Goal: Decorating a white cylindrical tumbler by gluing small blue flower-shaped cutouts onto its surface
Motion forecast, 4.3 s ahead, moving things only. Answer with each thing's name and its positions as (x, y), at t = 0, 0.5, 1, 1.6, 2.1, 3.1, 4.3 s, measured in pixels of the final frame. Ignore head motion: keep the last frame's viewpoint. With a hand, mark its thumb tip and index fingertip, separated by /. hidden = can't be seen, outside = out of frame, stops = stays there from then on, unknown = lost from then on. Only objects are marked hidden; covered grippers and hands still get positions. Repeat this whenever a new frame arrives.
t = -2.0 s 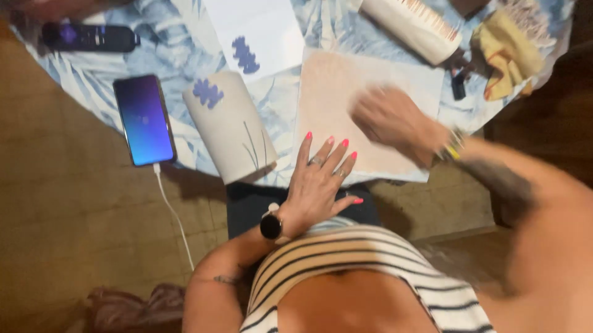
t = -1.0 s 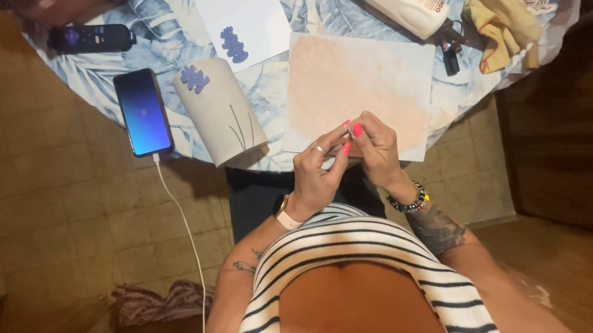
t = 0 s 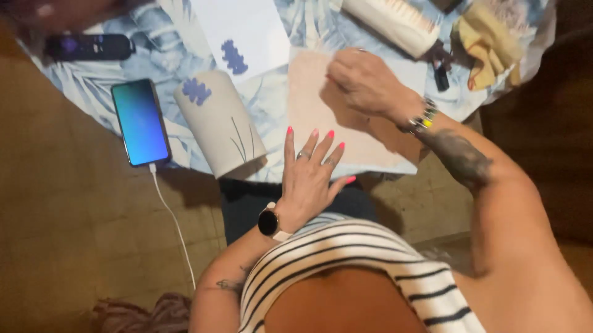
small blue-grey cutout piece: hidden hidden hidden (335, 131) (315, 124) (256, 101) (307, 140)
left hand: (353, 175)/(343, 143) (354, 174)/(345, 144) (346, 163)/(344, 140) (327, 160)/(335, 138) (309, 179)/(316, 128) (224, 145)/(239, 127) (304, 150)/(310, 142)
right hand: (340, 74)/(345, 75) (369, 118)/(381, 120) (369, 115)/(377, 114) (336, 132)/(337, 124) (317, 123)/(321, 118) (267, 107)/(273, 70) (314, 138)/(332, 105)

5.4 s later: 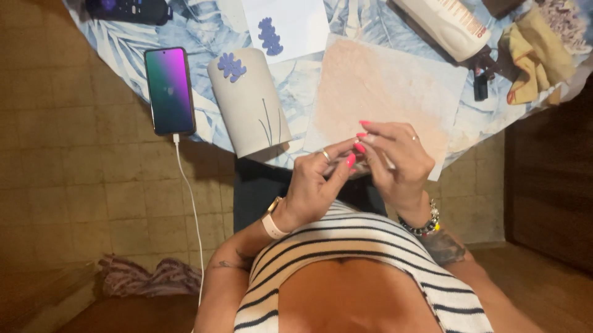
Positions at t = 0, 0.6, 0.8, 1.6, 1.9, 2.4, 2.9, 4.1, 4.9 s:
left hand: (351, 157)/(360, 141) (364, 152)/(370, 139) (365, 153)/(370, 143) (353, 147)/(356, 138) (347, 148)/(351, 141) (346, 148)/(348, 144) (344, 147)/(348, 142) (349, 171)/(345, 155) (352, 177)/(350, 155)
right hand: (358, 139)/(361, 137) (368, 147)/(369, 147) (366, 148)/(366, 149) (363, 138)/(353, 157) (361, 138)/(351, 158) (360, 140)/(352, 160) (359, 139)/(352, 159) (317, 95)/(332, 100) (335, 121)/(340, 119)

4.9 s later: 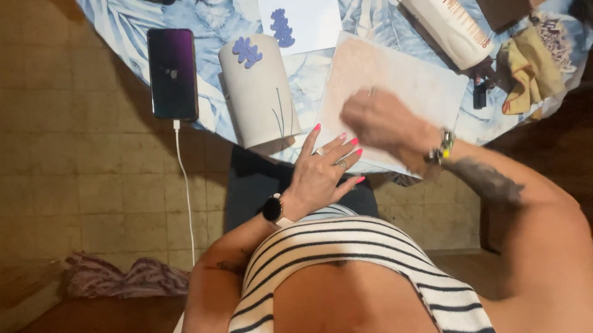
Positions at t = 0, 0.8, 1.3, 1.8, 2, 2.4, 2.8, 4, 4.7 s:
left hand: (361, 176)/(360, 153) (366, 182)/(362, 153) (366, 182)/(363, 152) (364, 183)/(361, 153) (365, 183)/(364, 153) (377, 167)/(381, 140) (371, 157)/(375, 129) (365, 176)/(362, 147) (378, 141)/(381, 124)
right hand: (346, 119)/(351, 117) (351, 106)/(353, 108) (334, 92)/(346, 96) (342, 111)/(348, 111) (333, 102)/(340, 102) (399, 131)/(398, 132) (375, 136)/(363, 152) (383, 143)/(385, 139) (383, 134)/(367, 145)

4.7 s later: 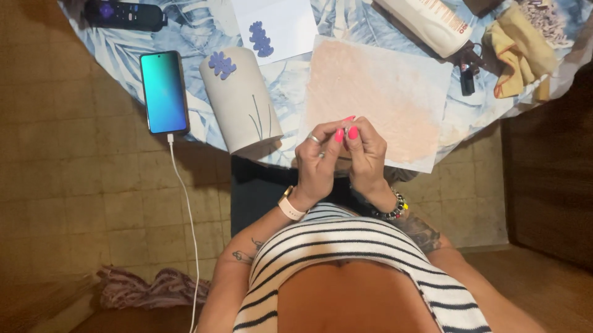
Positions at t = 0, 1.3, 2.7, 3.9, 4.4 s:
left hand: (346, 136)/(349, 119) (340, 139)/(347, 119) (342, 165)/(339, 146) (337, 148)/(343, 124) (336, 144)/(341, 120)
right hand: (351, 129)/(340, 141) (347, 127)/(339, 141) (318, 93)/(328, 93) (347, 126)/(341, 141) (342, 123)/(340, 139)

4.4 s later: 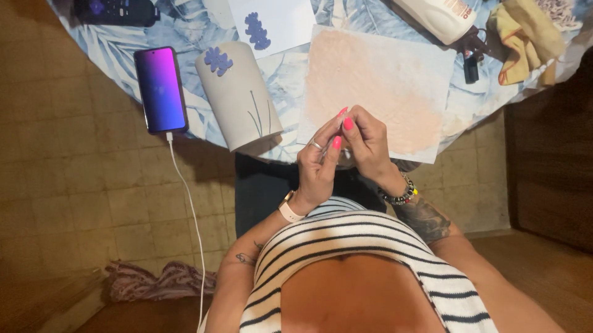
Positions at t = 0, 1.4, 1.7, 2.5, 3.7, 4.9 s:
small blue-grey cutout piece: (342, 124) hidden hidden (346, 133) (350, 134) (352, 132)
left hand: (339, 141)/(343, 117) (343, 164)/(338, 144) (342, 166)/(338, 144) (343, 146)/(347, 121) (346, 138)/(350, 127) (350, 135)/(352, 131)
right hand: (344, 119)/(342, 136) (339, 125)/(346, 123) (314, 87)/(322, 84) (348, 126)/(341, 136) (352, 125)/(345, 140) (357, 129)/(348, 144)

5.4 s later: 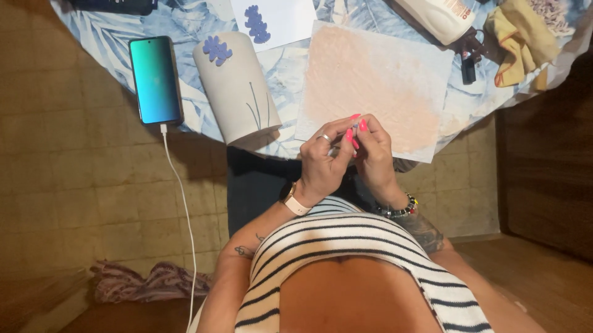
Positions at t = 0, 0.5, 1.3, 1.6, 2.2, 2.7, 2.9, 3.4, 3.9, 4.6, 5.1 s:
small blue-grey cutout piece: (356, 128) (370, 127) (350, 128) (344, 129) (355, 123) (357, 116) (345, 132) (340, 130) (349, 128) (361, 113) (354, 111)
left hand: (349, 130)/(355, 123) (355, 142)/(355, 127) (329, 129)/(338, 113) (325, 138)/(333, 122) (349, 132)/(355, 120) (339, 111)/(348, 98) (331, 110)/(338, 95) (328, 133)/(330, 116) (341, 130)/(352, 126) (348, 122)/(359, 116) (350, 123)/(356, 109)
right hand: (361, 122)/(354, 135) (368, 129)/(365, 133) (360, 134)/(360, 129) (349, 132)/(351, 127) (356, 129)/(356, 127) (360, 116)/(362, 109) (346, 137)/(352, 128) (343, 134)/(348, 128) (354, 126)/(354, 122) (368, 114)/(360, 111) (356, 112)/(359, 109)

